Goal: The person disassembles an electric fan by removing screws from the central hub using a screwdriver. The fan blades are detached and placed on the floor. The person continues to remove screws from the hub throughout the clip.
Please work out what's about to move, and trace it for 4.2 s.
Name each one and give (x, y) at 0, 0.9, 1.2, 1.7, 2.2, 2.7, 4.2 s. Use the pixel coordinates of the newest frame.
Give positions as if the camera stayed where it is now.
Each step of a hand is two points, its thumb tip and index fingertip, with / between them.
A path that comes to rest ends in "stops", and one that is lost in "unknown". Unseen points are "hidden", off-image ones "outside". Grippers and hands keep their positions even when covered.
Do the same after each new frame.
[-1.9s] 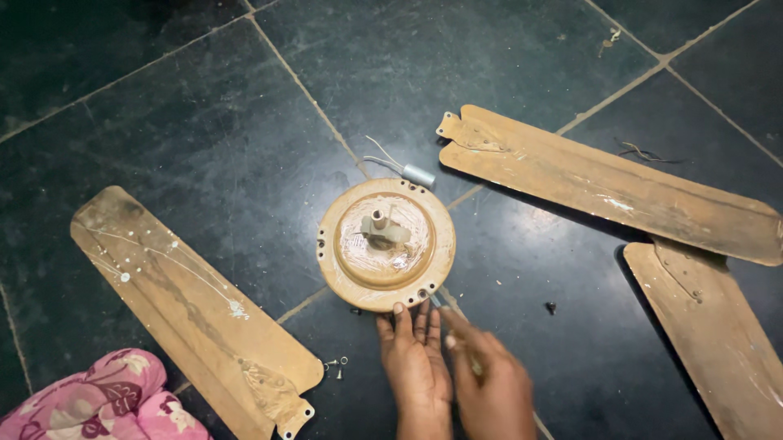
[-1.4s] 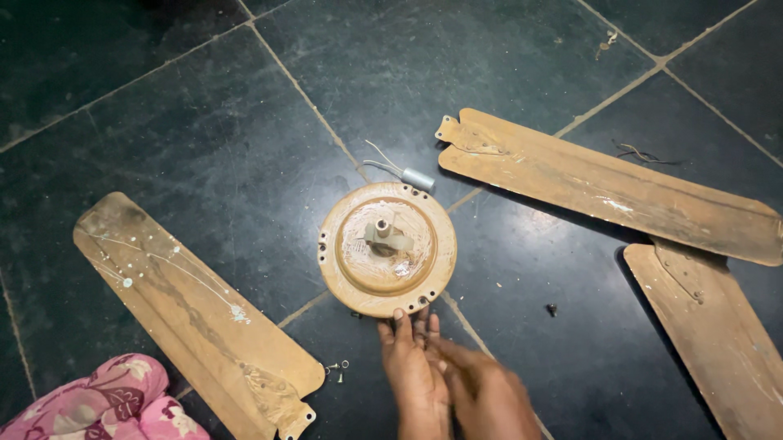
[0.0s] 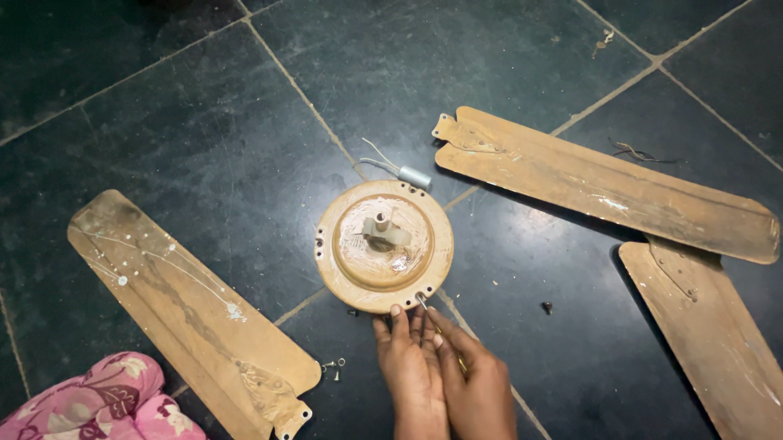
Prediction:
yellow-handled screwdriver: (447, 340) (451, 329) (448, 319) (451, 319) (454, 327) (453, 326) (446, 315)
right hand: (441, 340)/(437, 311) (451, 343)/(447, 307) (451, 340)/(446, 310) (457, 336)/(454, 309) (454, 337)/(450, 306) (449, 332)/(448, 305) (449, 327)/(442, 303)

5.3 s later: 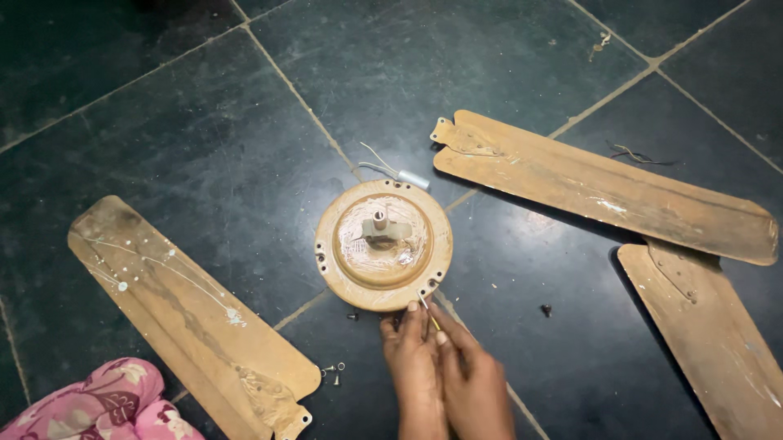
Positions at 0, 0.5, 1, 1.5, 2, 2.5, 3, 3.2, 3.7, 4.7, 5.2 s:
yellow-handled screwdriver: (438, 328) (460, 361) (476, 314) (440, 362) (455, 334) (448, 316) (447, 298) (451, 281) (449, 286) (451, 287) (450, 308)
left hand: (411, 305)/(398, 297) (418, 300)/(423, 288) (370, 310)/(381, 304) (376, 311)/(360, 304) (389, 306)/(381, 298) (425, 307)/(390, 303) (426, 305)/(396, 295) (425, 308)/(396, 299) (425, 306)/(395, 297) (427, 309)/(395, 298) (432, 309)/(405, 299)
right hand: (457, 334)/(457, 303) (447, 354)/(444, 323) (472, 331)/(479, 297) (437, 364)/(428, 327) (453, 348)/(449, 303) (455, 334)/(450, 298) (457, 310)/(453, 284) (458, 292)/(453, 271) (459, 299)/(454, 277) (461, 307)/(454, 284) (462, 316)/(454, 291)

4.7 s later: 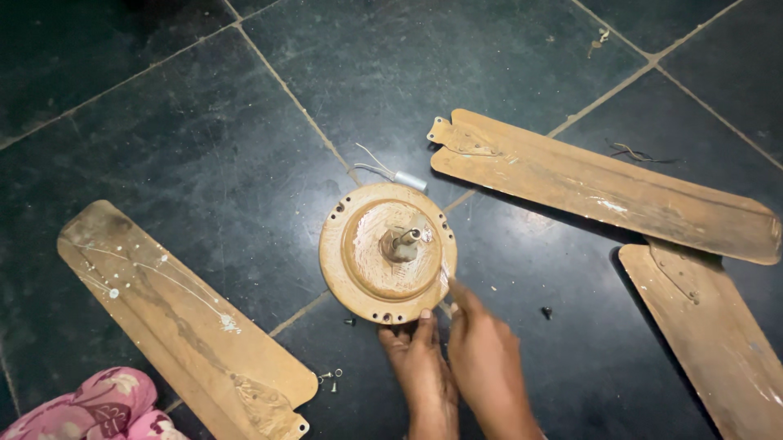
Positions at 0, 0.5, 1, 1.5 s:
yellow-handled screwdriver: (451, 295) (450, 316) (446, 313) (450, 286)
left hand: (426, 315)/(394, 304) (431, 315)/(404, 305) (410, 304)/(434, 296) (429, 297)/(458, 302)
right hand: (462, 316)/(454, 291) (463, 325)/(454, 298) (461, 331)/(451, 302) (456, 301)/(453, 275)

